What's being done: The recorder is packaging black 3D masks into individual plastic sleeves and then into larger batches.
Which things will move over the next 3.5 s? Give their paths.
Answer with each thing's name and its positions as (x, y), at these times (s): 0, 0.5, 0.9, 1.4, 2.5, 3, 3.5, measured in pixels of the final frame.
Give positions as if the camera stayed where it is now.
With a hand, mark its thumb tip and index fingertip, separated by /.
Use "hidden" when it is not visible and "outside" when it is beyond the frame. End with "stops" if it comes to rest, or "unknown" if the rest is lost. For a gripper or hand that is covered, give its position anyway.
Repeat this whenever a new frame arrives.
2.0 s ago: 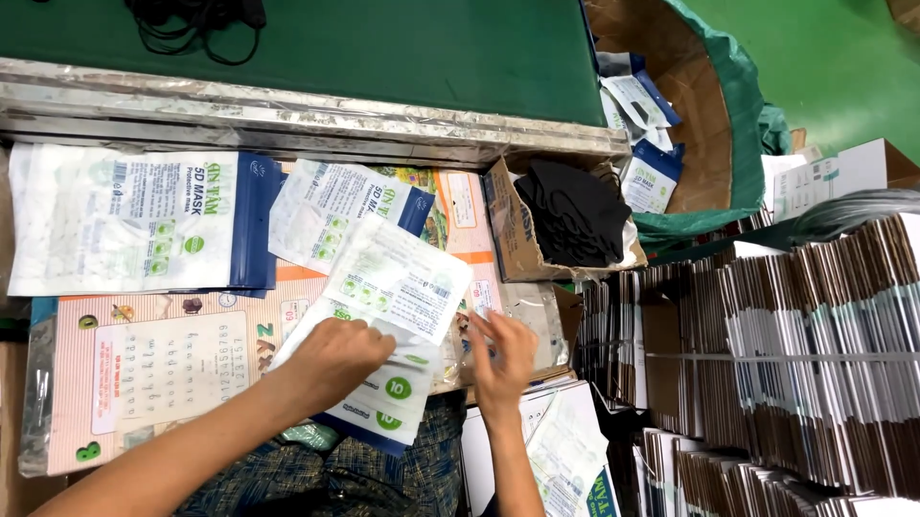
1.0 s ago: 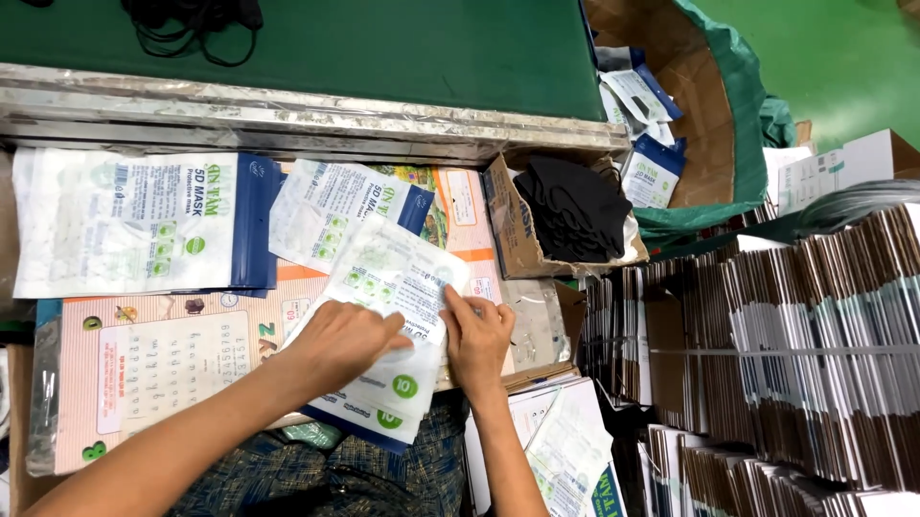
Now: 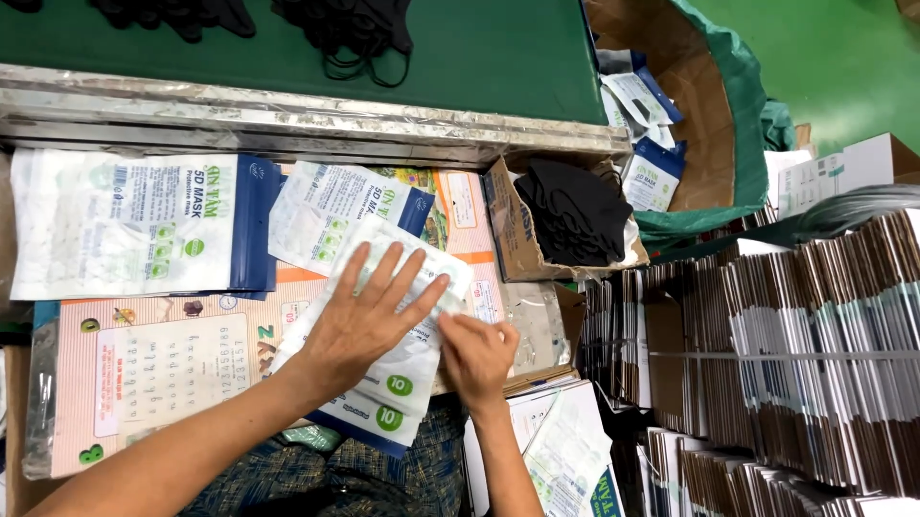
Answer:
fanned stack of white and blue mask sleeves: (388, 327) (387, 326) (388, 328) (390, 327) (386, 329) (382, 332) (371, 377)
left hand: (375, 311)/(435, 274) (405, 366)/(395, 347) (381, 318)/(420, 290) (398, 360)/(393, 340) (379, 328)/(415, 295) (389, 349)/(395, 330) (374, 358)/(395, 323)
right hand: (445, 327)/(447, 312) (444, 313)/(457, 288) (441, 361)/(438, 347) (441, 314)/(452, 288) (441, 368)/(435, 360) (439, 307)/(448, 281) (459, 368)/(492, 334)

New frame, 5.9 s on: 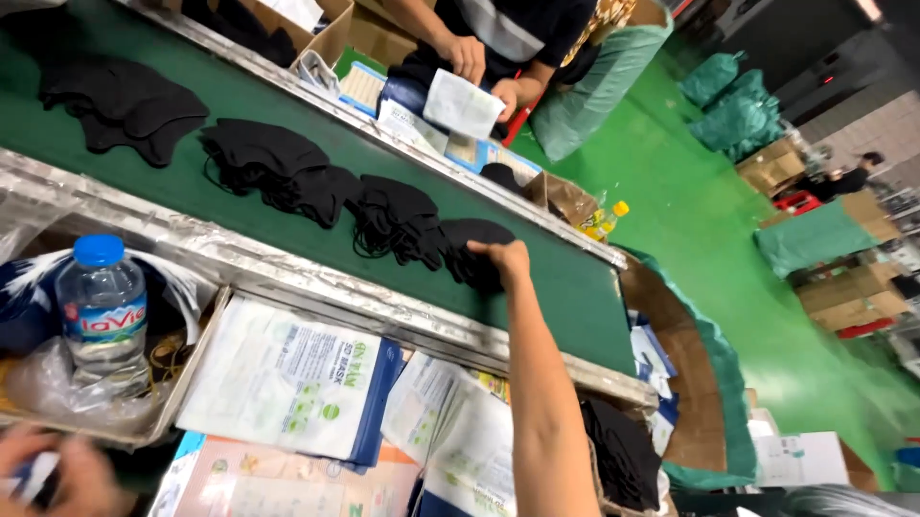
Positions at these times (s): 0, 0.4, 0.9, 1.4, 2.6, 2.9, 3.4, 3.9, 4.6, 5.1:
single white and blue mask sleeve: (420, 402) (420, 402) (420, 402) (420, 402) (353, 513) outside outside outside outside outside
bunch of black masks: (477, 253) (432, 390) outside outside (515, 487) (547, 508) outside outside hidden hidden
left hand: (193, 445)/(180, 439) (363, 490)/(418, 460) outside/(289, 499) outside outside outside outside outside outside outside
right hand: (475, 243)/(498, 253) (449, 396)/(452, 361) outside/(358, 506) outside/(370, 489) (492, 500)/(516, 470) outside/(549, 496) outside outside outside outside

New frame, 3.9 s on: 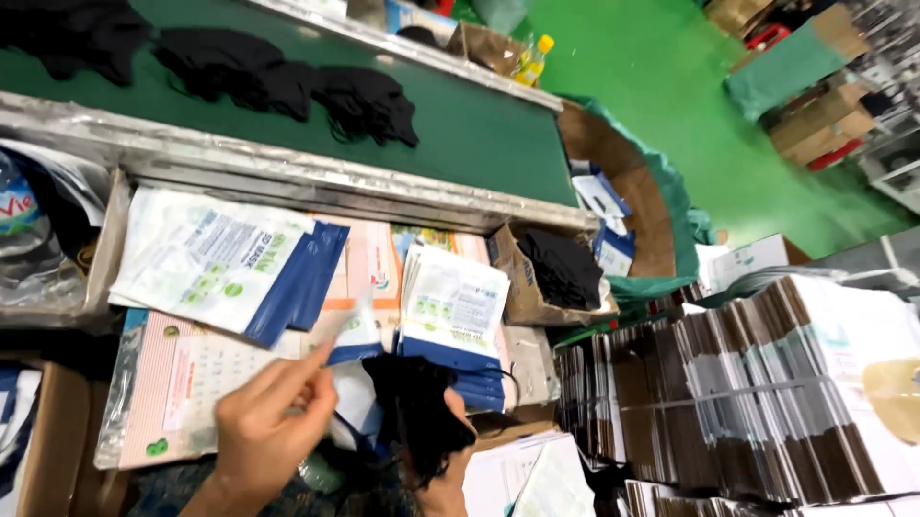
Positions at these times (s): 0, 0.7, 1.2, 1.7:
single white and blue mask sleeve: (345, 376) (434, 374) (461, 337) (476, 220)
left hand: (337, 384)/(339, 358) (450, 396)/(458, 346) (474, 319)/(471, 310) (467, 122)/(476, 108)
right hand: (403, 407)/(419, 380) (468, 390)/(468, 366) (486, 320)/(492, 316) (557, 213)/(560, 211)

